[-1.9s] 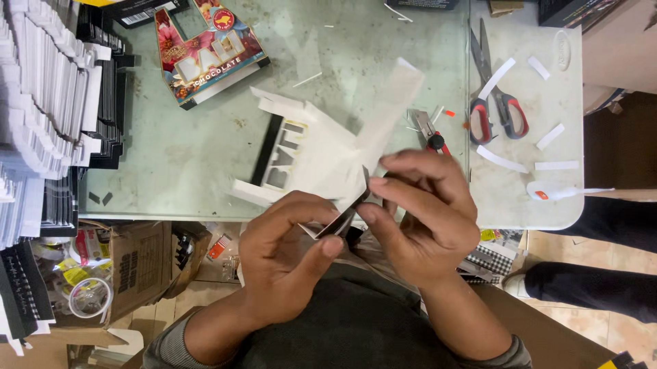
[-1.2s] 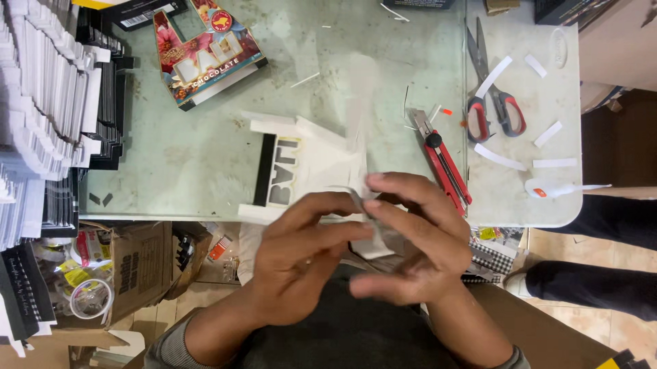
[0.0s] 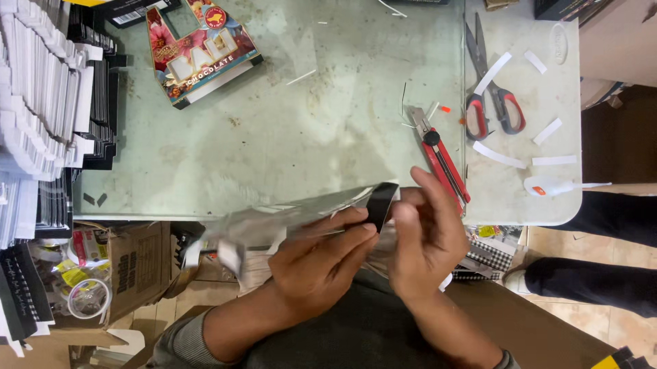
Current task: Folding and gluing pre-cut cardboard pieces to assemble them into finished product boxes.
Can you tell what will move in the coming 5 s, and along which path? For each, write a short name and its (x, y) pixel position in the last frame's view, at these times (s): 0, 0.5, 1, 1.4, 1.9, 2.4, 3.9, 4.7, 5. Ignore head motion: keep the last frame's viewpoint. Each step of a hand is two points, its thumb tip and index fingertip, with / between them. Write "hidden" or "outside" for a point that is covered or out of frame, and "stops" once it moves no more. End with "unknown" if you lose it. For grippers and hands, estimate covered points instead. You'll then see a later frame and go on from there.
die-cut cardboard chocolate box blank: (303, 215) (346, 245) (363, 276) (362, 267) (364, 277) (356, 275) (355, 273) (348, 272) (347, 273)
left hand: (371, 238)/(371, 228) (386, 327)/(385, 311) (354, 211)/(375, 148) (361, 186)/(370, 140) (377, 192)/(391, 137) (360, 195)/(370, 145) (349, 179)/(350, 153) (367, 183)/(344, 153) (366, 181)/(341, 152)
right hand: (401, 206)/(414, 177) (423, 183)/(424, 172) (404, 199)/(387, 184) (403, 190)/(397, 177) (396, 183)/(397, 170) (399, 199)/(400, 180) (404, 205)/(425, 171) (404, 205)/(428, 172) (406, 197)/(424, 167)

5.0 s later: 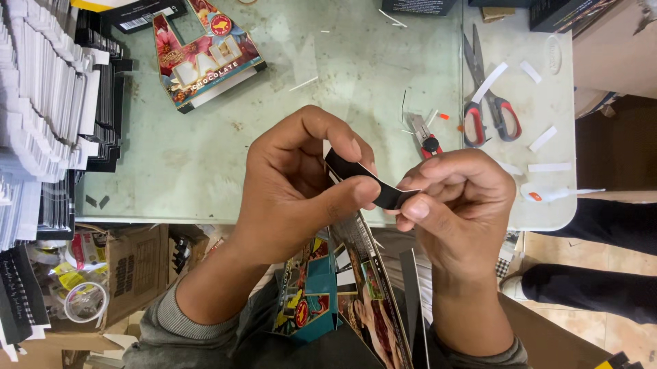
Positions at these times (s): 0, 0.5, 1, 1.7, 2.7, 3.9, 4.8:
die-cut cardboard chocolate box blank: (354, 275) (354, 275) (353, 276) (347, 273) (318, 41) (352, 123) (361, 111)
left hand: (375, 186)/(350, 158) (375, 178)/(351, 151) (375, 178)/(353, 152) (366, 174)/(347, 151) outside (274, 209)/(293, 191) (291, 221)/(258, 198)
right hand: (410, 202)/(427, 173) (415, 200)/(434, 171) (416, 194)/(433, 169) (406, 192)/(423, 171) (525, 222)/(474, 145) (344, 189)/(362, 159) (321, 220)/(327, 173)

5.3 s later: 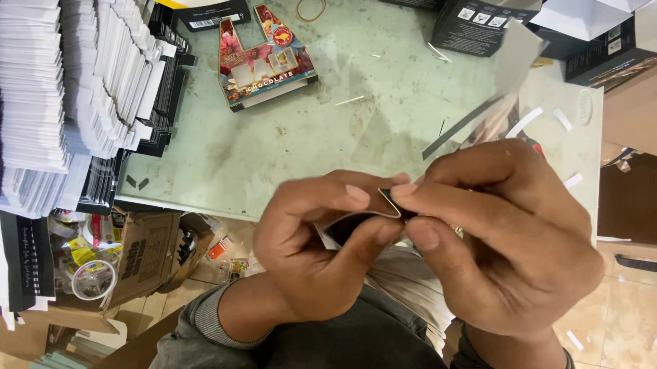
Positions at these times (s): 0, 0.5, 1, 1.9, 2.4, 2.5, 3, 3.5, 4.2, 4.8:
die-cut cardboard chocolate box blank: (477, 133) (485, 141) (459, 132) (426, 104) (347, 119) (340, 117) (344, 139) (356, 155) (393, 154) (375, 150)
left hand: (389, 227)/(354, 202) (395, 220)/(383, 198) (371, 198)/(344, 153) (376, 278)/(331, 96) (269, 172)/(272, 155) (275, 179)/(280, 164) (292, 194)/(306, 179) (304, 190)/(318, 185) (304, 218)/(331, 192) (309, 205)/(316, 207)
right hand: (419, 220)/(413, 186) (420, 217)/(413, 198) (433, 209)/(440, 171) (416, 181)/(422, 172) (302, 161)/(303, 129) (300, 157)/(299, 128) (317, 178)/(318, 164) (330, 193)/(333, 185) (336, 224)/(337, 203) (337, 188)/(334, 192)

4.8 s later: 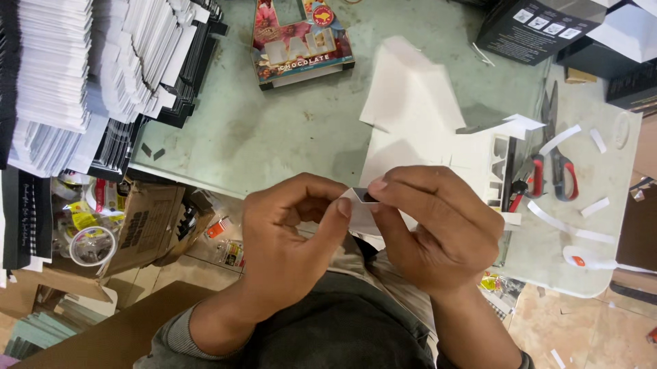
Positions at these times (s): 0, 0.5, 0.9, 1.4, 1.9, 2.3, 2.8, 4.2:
die-cut cardboard chocolate box blank: (431, 149) (449, 151) (485, 261) (494, 210) (463, 151) (421, 141) (401, 125) (387, 135)
small white glue bottle with orange label: (587, 259) (587, 259) (587, 259) (587, 259) (587, 259) (587, 259) (587, 259) (516, 210)
left hand: (349, 199)/(354, 201) (343, 202)/(351, 195) (334, 215)/(342, 219) (346, 218)/(354, 216) (350, 215)/(349, 206) (329, 180)/(341, 160) (303, 157)/(310, 139) (290, 161)/(292, 157)
right hand: (383, 185)/(381, 188) (374, 253)/(373, 226) (357, 262)/(369, 238) (361, 246)/(381, 218) (381, 233)/(382, 222) (374, 196)/(375, 168) (471, 243)/(490, 235) (511, 214)/(522, 195)

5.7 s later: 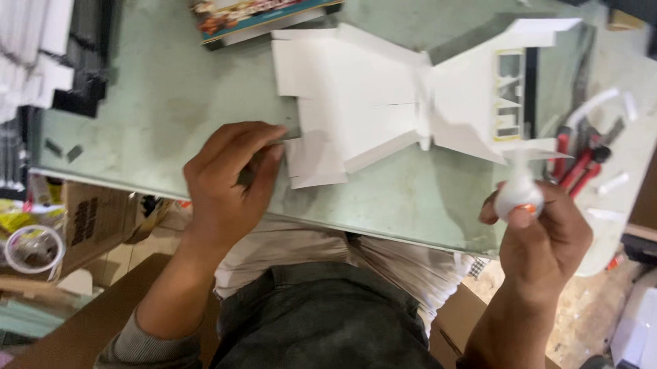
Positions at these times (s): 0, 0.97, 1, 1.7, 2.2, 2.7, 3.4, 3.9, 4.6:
small white glue bottle with orange label: (519, 195) (375, 185) (374, 184) (362, 184) (360, 183) (365, 185) (369, 186) (490, 171) (495, 188)
left hand: (275, 146)/(283, 132) (309, 192)/(288, 128) (308, 190)/(289, 130) (313, 188)/(292, 125) (316, 190)/(295, 125) (315, 191)/(295, 125) (316, 191)/(295, 126) (316, 195)/(299, 132) (313, 192)/(297, 156)
right hand: (514, 211)/(508, 194) (388, 192)/(390, 178) (386, 191)/(387, 178) (373, 189)/(373, 180) (368, 187)/(369, 181) (372, 190)/(372, 180) (373, 189)/(371, 184) (481, 193)/(487, 169) (476, 232)/(474, 231)

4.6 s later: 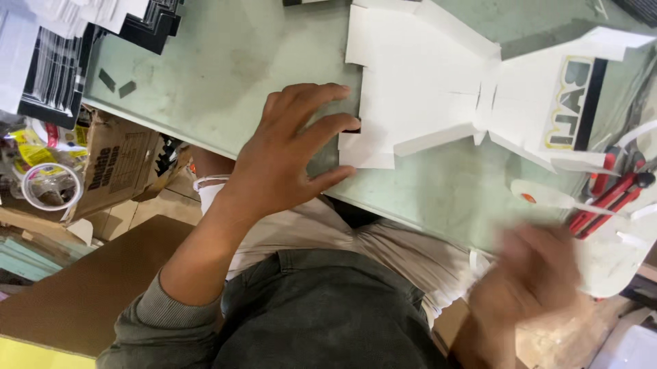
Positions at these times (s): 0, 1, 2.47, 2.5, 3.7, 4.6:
left hand: (359, 167)/(354, 127) (343, 149)/(342, 90) (345, 130)/(353, 100) (345, 129)/(353, 100) (338, 156)/(329, 149) (335, 140)/(333, 154)
right hand: (516, 232)/(515, 231) (357, 119)/(349, 111) (364, 124)/(359, 130) (363, 124)/(359, 129) (354, 136)/(359, 125) (356, 143)/(365, 141)

